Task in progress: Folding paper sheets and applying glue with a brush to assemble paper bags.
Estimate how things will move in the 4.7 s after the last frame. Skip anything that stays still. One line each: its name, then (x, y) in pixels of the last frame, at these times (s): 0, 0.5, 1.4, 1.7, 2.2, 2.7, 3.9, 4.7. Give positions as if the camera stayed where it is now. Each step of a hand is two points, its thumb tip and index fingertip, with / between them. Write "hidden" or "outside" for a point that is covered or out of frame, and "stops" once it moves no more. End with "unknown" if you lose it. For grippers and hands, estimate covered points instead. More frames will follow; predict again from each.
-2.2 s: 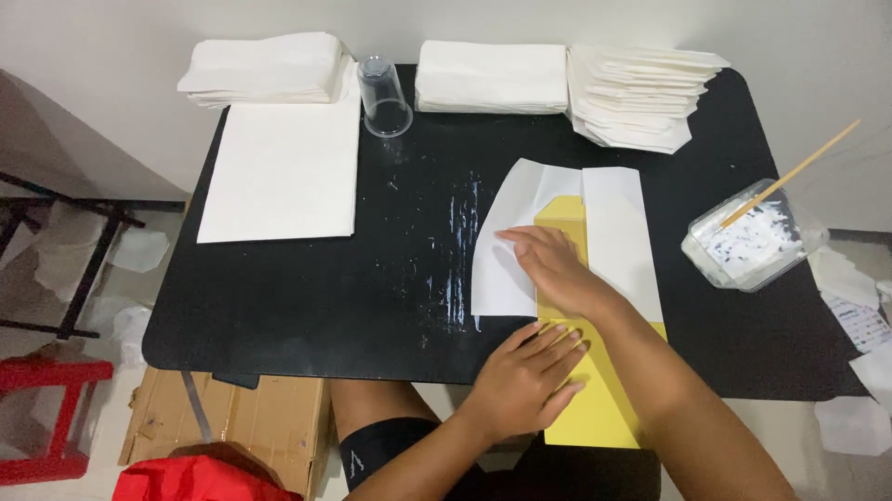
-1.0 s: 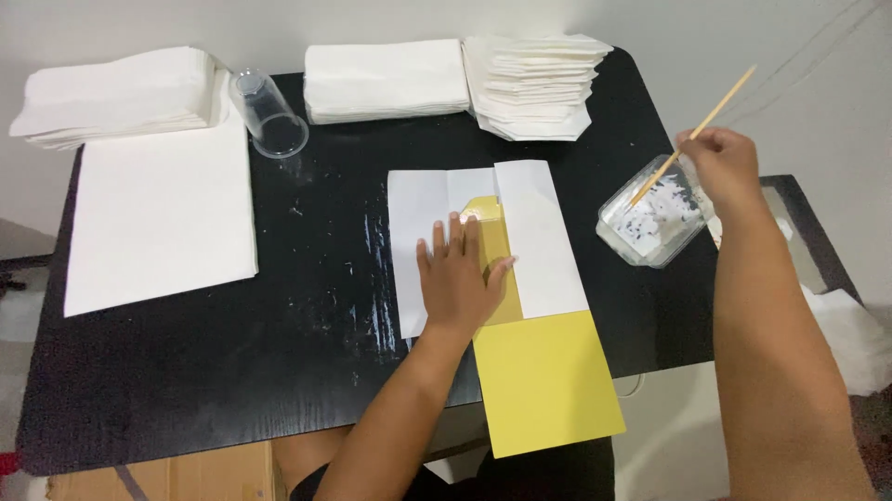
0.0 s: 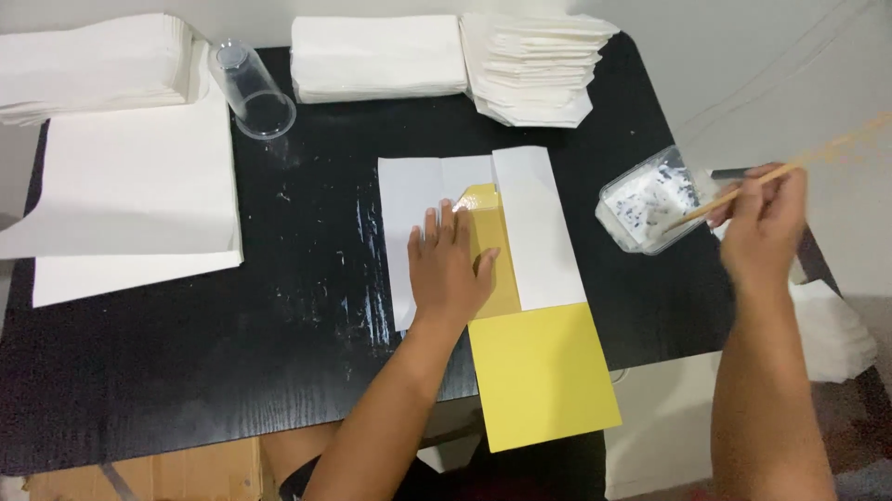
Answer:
long wooden glue brush: (774, 174) (777, 196) (488, 204) (448, 218) (449, 216) (428, 218) (450, 188) (447, 183)
white paper sheet (bag blank): (479, 235) (478, 234) (468, 234) stops
left hand: (494, 250)/(464, 210) (549, 279)/(523, 237) (547, 299)/(506, 237) (529, 311)/(501, 258) (517, 313)/(493, 260) (510, 317)/(490, 267) (526, 307)/(489, 253) (520, 307)/(493, 265)
right hand: (755, 181)/(751, 177) (794, 185)/(800, 189) (481, 213)/(491, 200) (446, 240)/(447, 218) (453, 234)/(447, 211) (436, 236)/(433, 215) (453, 207)/(448, 181) (451, 200)/(448, 176)

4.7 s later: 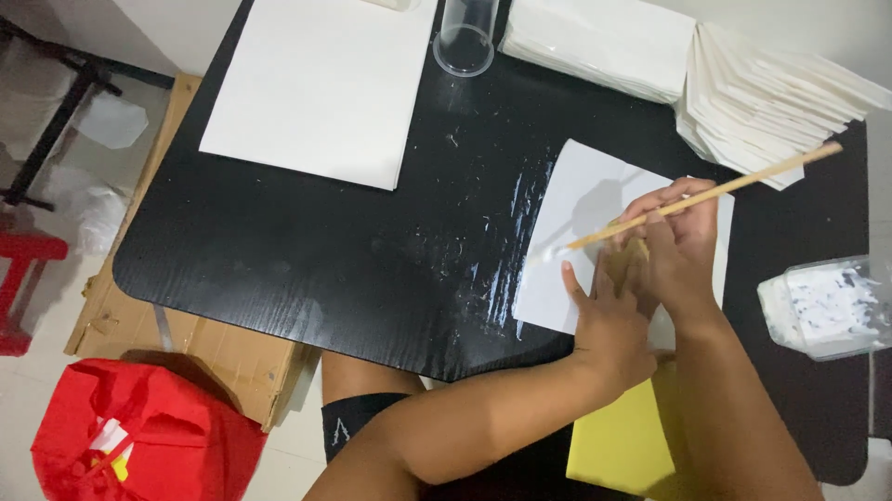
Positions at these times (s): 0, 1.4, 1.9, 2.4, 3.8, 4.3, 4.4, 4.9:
long wooden glue brush: (686, 203) (649, 160) (618, 142) (629, 140) (619, 180) (632, 164) (659, 149) (703, 123)
left hand: (662, 353)/(641, 296) (660, 356)/(642, 299) (636, 357)/(627, 292) (631, 361)/(625, 295) (649, 357)/(630, 308) (648, 364)/(631, 311) (650, 364)/(636, 309) (664, 351)/(650, 295)
right hand: (648, 217)/(664, 192) (623, 168)/(632, 157) (601, 141)/(613, 137) (610, 144)/(620, 137) (599, 192)/(600, 184) (611, 173)/(614, 165) (637, 155)/(640, 150) (668, 126)/(669, 122)

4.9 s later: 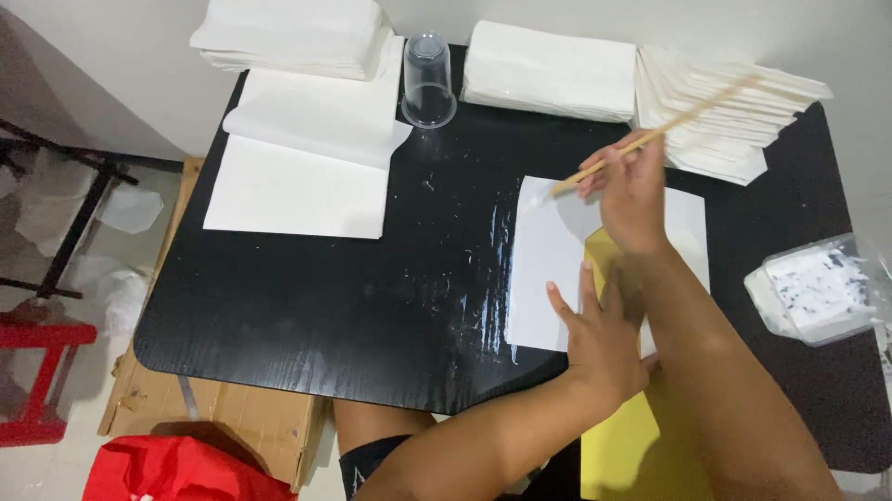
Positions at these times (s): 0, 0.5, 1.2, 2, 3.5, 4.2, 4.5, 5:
long wooden glue brush: (645, 139) outside outside (634, 138) (634, 126) (634, 118) (587, 151) (684, 101)
left hand: (657, 356)/(636, 302) (680, 357)/(647, 283) (680, 359)/(647, 284) (639, 367)/(631, 304) (662, 351)/(638, 278) (664, 354)/(637, 285) (660, 353)/(633, 282) (678, 361)/(648, 290)
right hand: (614, 146)/(615, 142) outside outside (584, 162)/(596, 157) (590, 141)/(604, 145) (587, 132)/(601, 141) (553, 173)/(567, 172) (637, 111)/(656, 107)

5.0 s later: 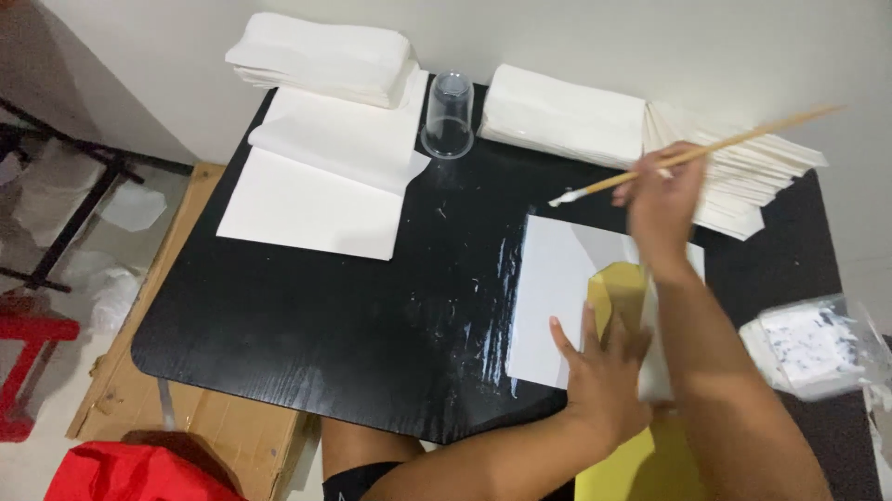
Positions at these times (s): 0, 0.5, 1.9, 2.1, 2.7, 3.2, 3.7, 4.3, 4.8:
long wooden glue brush: (694, 154) outside outside stops
white paper sheet (bag blank): (608, 309) (616, 314) (620, 313) (618, 311) (619, 310) (624, 314) (633, 317) (650, 324) (662, 326)
left hand: (677, 403)/(649, 329) (681, 405)/(652, 327) (609, 276)/(588, 248) (598, 246)/(581, 218) (571, 224)/(575, 226) (567, 258)/(543, 201) (593, 272)/(571, 218) (607, 372)/(549, 283) (613, 402)/(570, 327)
right hand: (648, 159)/(666, 158) outside (651, 309)/(647, 273) (657, 305)/(649, 271) (655, 307)/(649, 271) (657, 309)/(651, 273) (650, 307)/(648, 272) (654, 308)/(652, 275) (664, 309)/(653, 273)

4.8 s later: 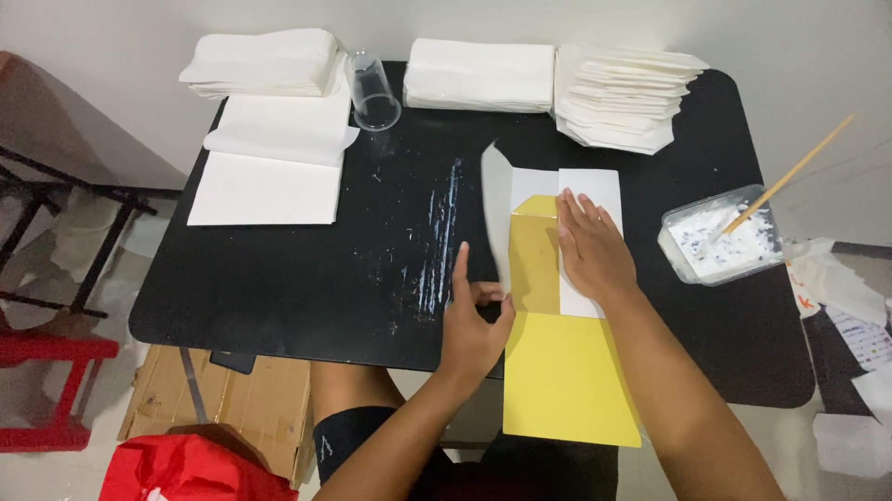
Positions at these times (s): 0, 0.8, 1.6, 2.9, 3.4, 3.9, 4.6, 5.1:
left hand: (509, 305)/(463, 247) (540, 314)/(547, 276) (551, 196)/(540, 166) (577, 208)/(577, 180) (578, 361)/(580, 292) (522, 451)/(567, 379) (553, 259)/(558, 221) (562, 283)/(560, 227)
right hand: (560, 225)/(557, 198) (609, 218)/(592, 187) (554, 231)/(589, 190) (576, 217)/(590, 190) (609, 208)/(598, 182) (585, 216)/(571, 191) (582, 227)/(577, 194) (574, 215)/(576, 194)

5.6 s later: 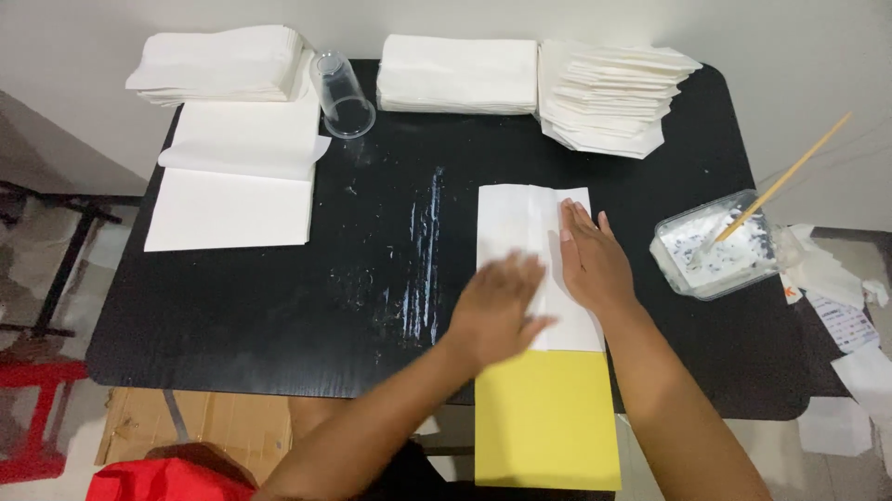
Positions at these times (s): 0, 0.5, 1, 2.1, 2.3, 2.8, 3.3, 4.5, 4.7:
yellow cardboard template: (544, 379) (544, 379) (544, 379) (544, 379) (544, 379) (544, 379) (549, 354) (525, 350) (521, 350)
left hand: (549, 322)/(542, 271) (558, 289)/(539, 241) (544, 416)/(539, 355) (560, 424)/(558, 347) (538, 442)/(549, 380) (513, 298)/(514, 269) (509, 226)/(492, 204) (502, 223)/(503, 203) (504, 223)/(505, 202)
right hand: (565, 229)/(563, 205) (561, 228)/(563, 204) (563, 230)/(563, 204) (566, 226)/(562, 201) (565, 232)/(571, 200) (572, 231)/(582, 223) (564, 216)/(571, 211) (553, 223)/(565, 213) (554, 226)/(563, 214)

